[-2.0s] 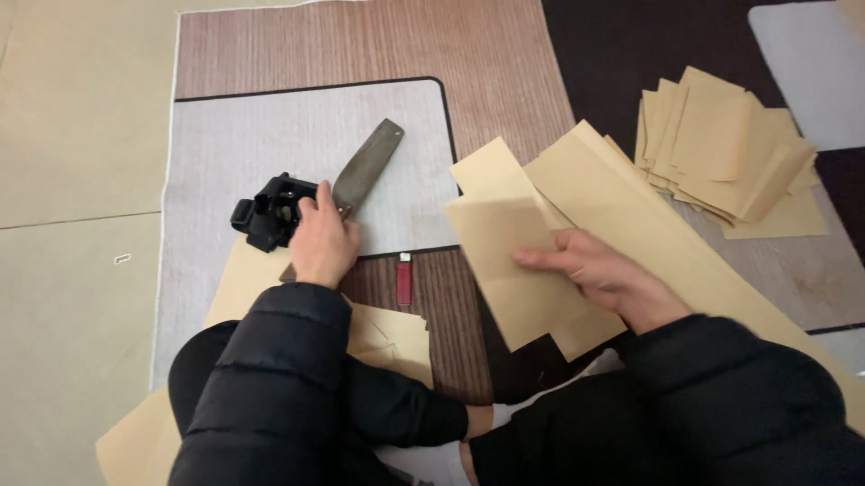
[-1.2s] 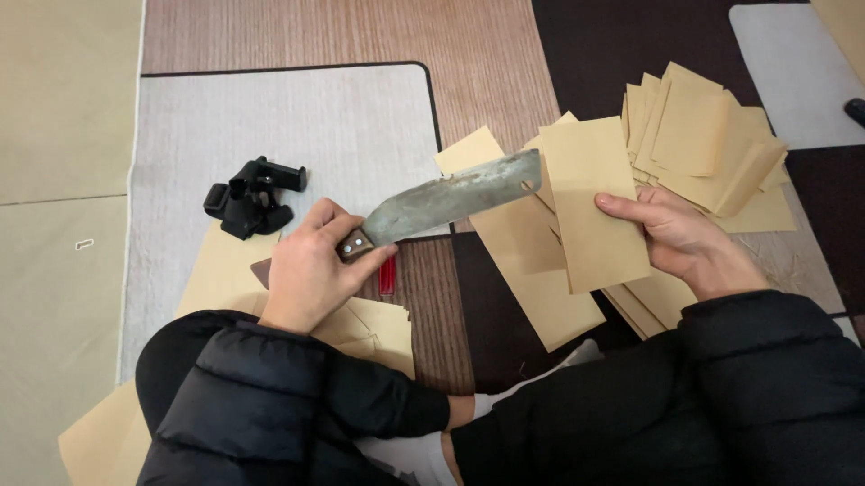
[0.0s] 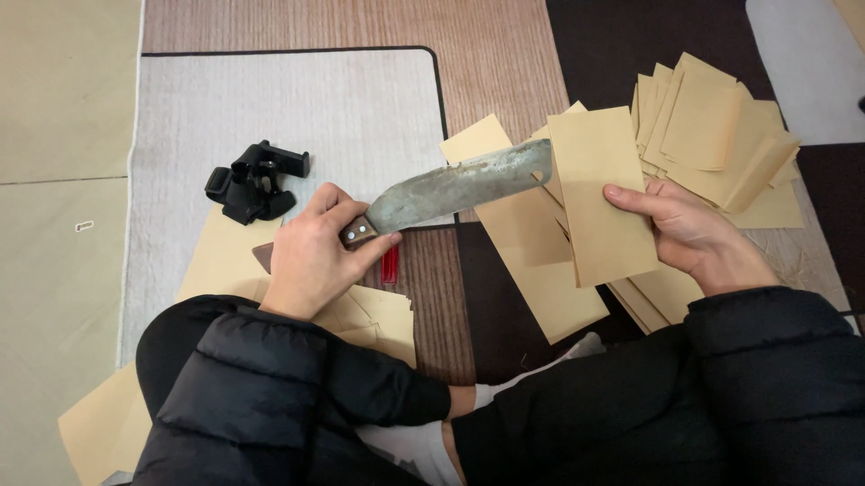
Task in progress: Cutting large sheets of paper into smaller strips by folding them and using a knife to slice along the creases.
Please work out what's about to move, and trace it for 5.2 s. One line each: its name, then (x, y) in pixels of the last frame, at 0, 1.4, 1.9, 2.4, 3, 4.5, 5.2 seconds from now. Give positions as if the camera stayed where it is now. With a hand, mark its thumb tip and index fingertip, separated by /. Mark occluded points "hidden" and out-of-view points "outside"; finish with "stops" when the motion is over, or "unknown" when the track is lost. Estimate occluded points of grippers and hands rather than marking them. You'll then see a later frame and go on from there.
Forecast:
cleaver knife with wooden handle: (407, 205) (376, 218) (391, 214) (383, 219) (386, 220) (368, 206) (369, 203)
folded tan paper piece: (601, 196) (513, 241) (516, 233) (511, 234) (510, 239) (522, 219) (517, 217)
left hand: (392, 236)/(368, 213) (418, 242)/(394, 218) (410, 243)/(388, 214) (413, 244)/(391, 216) (412, 247)/(393, 217) (395, 237)/(372, 209) (394, 231)/(369, 201)
right hand: (616, 195)/(601, 195) (517, 234)/(520, 238) (521, 228)/(524, 233) (517, 231)/(521, 236) (514, 236)/(518, 244) (533, 220)/(534, 225) (529, 218)/(532, 222)

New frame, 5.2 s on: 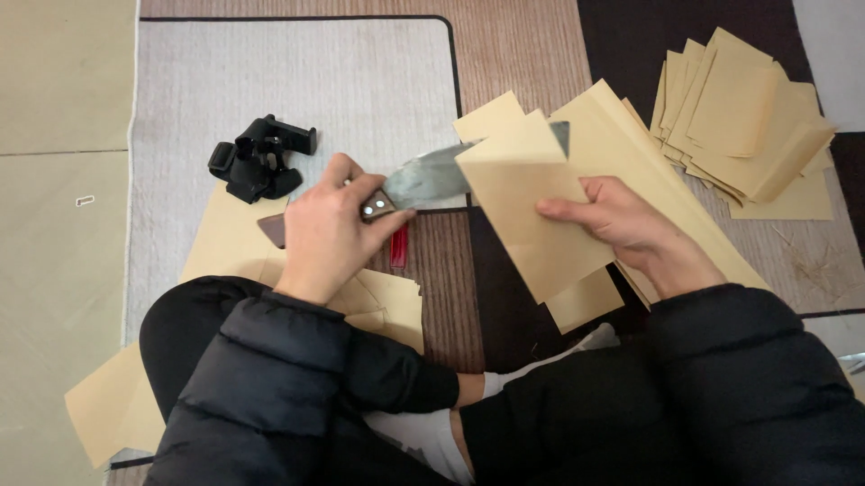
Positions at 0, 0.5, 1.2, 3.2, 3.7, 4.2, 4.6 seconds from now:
cleaver knife with wooden handle: (420, 182) (430, 189) (414, 179) (348, 182) stops
folded tan paper piece: (532, 205) (517, 225) (532, 213) hidden hidden (519, 155) (694, 109)
left hand: (406, 216)/(381, 184) (419, 223)/(398, 193) (400, 213)/(378, 183) unknown
right hand: (545, 207)/(547, 211) (524, 221)/(528, 224) (540, 214)/(543, 218) unknown

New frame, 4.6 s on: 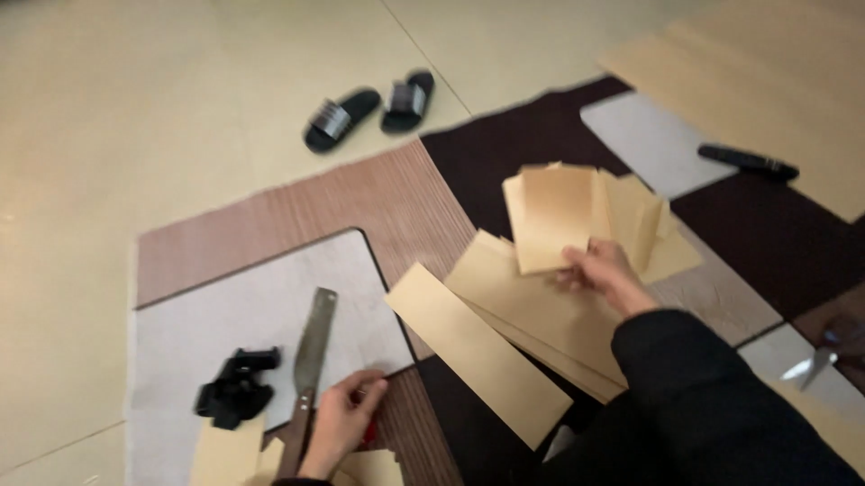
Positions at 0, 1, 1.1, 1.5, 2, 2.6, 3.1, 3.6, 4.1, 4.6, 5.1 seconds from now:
folded tan paper piece: (556, 219) (612, 203) stops
tan paper strip: (476, 354) (476, 354) (476, 354) (464, 353) (402, 389) (322, 375) (378, 368) (404, 362) (409, 362) stops
left hand: (381, 388)/(382, 380) (386, 416)/(382, 403) (384, 419)/(380, 405) (384, 418)/(377, 400) (333, 374)/(342, 375) (269, 375)/(273, 371) (343, 377)/(333, 334) (399, 386)/(402, 344) (436, 393)/(423, 353) (389, 385)/(373, 348) (387, 390)/(372, 355)
right hand: (571, 253)/(569, 256) (508, 320)/(517, 307) (494, 340)/(512, 318) (480, 342)/(482, 339) (444, 374)/(442, 363) (446, 384)/(448, 373) (458, 340)/(463, 331) (456, 346)/(468, 343) (453, 340)/(465, 345) (457, 349)/(468, 351) (459, 348)/(469, 350)

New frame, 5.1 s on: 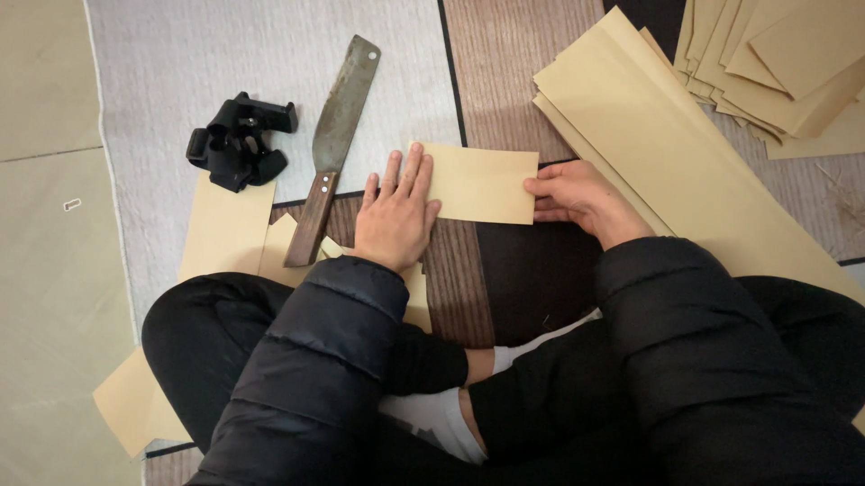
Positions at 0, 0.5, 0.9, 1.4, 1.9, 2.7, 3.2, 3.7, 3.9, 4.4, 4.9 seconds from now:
tan paper strip: (473, 184) (472, 183) (473, 182) (500, 183) stops
red lighter: (397, 220) (397, 220) (397, 220) (397, 220) (397, 220) hidden hidden (427, 175) (436, 169) (424, 129) (430, 185)
left hand: (435, 203)/(426, 158) (435, 204)/(426, 160) (435, 205)/(425, 159) (461, 208)/(453, 163) (458, 211)/(451, 166) (456, 220)/(444, 169) (406, 215)/(371, 173) (429, 187)/(435, 171) (432, 177)/(439, 162) (425, 143)/(431, 125) (427, 197)/(425, 184)
right hand: (524, 182)/(531, 186) (523, 180)/(532, 183) (523, 180)/(531, 184) (549, 181)/(564, 177) (553, 178)/(562, 179) (464, 212)/(455, 185) stops

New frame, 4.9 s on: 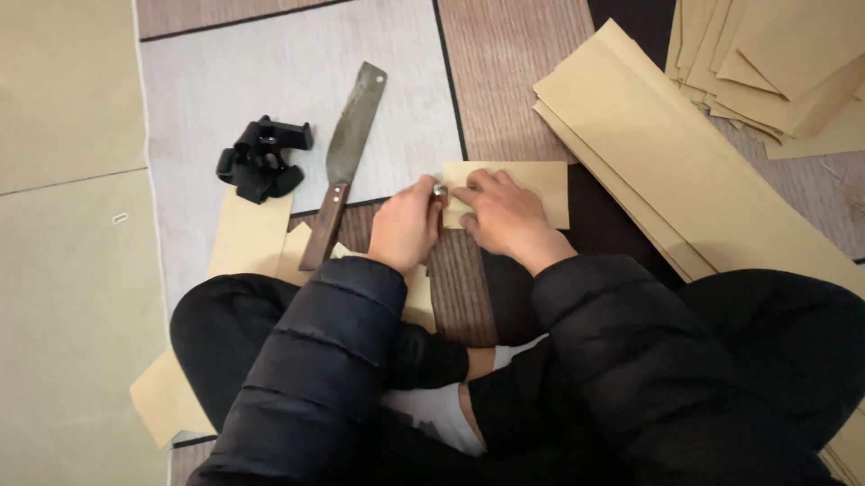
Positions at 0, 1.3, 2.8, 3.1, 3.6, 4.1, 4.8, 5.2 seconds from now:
cleaver knife with wooden handle: (342, 166) (342, 166) (342, 166) (349, 178) (343, 172) (386, 166) (393, 170) (394, 166)
tan paper strip: (506, 194) (505, 209) (477, 261) (509, 213) (596, 157) (610, 146) stops
red lighter: (438, 194) (422, 228) hidden (412, 249) stops
left hand: (436, 207)/(435, 196) (429, 236)/(409, 187) (435, 211)/(441, 204) (370, 206)/(348, 191) (341, 200)/(318, 167) (367, 205)/(340, 189) (376, 208)/(351, 186) (375, 208)/(351, 185)
right hand: (466, 222)/(460, 198) (500, 211)/(510, 159) (483, 269)/(490, 265) (506, 225)/(528, 228) (613, 160)/(596, 161) (627, 146)/(616, 151) stops

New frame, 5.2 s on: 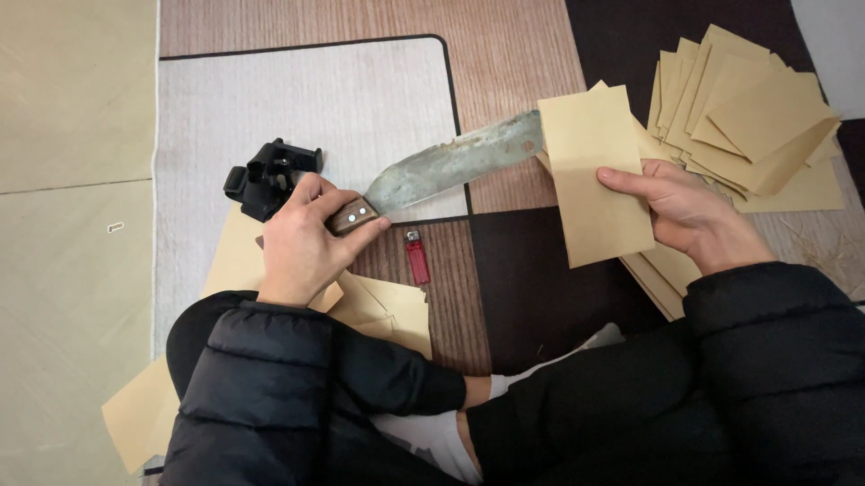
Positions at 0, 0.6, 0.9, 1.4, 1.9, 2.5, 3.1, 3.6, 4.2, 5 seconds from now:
cleaver knife with wooden handle: (404, 184) (439, 196) (444, 202) (440, 199) (423, 196) (443, 207) (442, 206) (434, 201) (454, 217) (438, 213)
tan paper strip: (596, 175) (545, 201) (522, 220) (530, 214) (552, 204) (525, 224) (535, 220) (538, 221) (524, 241) (531, 241)
left hand: (381, 223)/(358, 201) (418, 232)/(395, 210) (429, 235)/(407, 212) (424, 234)/(401, 210) (404, 235)/(382, 212) (428, 237)/(406, 213) (422, 240)/(402, 216) (415, 237)/(396, 213) (438, 245)/(419, 219) (421, 246)/(402, 219)
right hand: (610, 178)/(599, 181) (555, 202)/(554, 205) (525, 222)/(528, 226) (537, 217)/(536, 220) (558, 206)/(558, 210) (529, 227)/(531, 228) (539, 221)/(540, 224) (545, 221)/(547, 225) (528, 240)/(533, 241) (533, 240)/(540, 242)

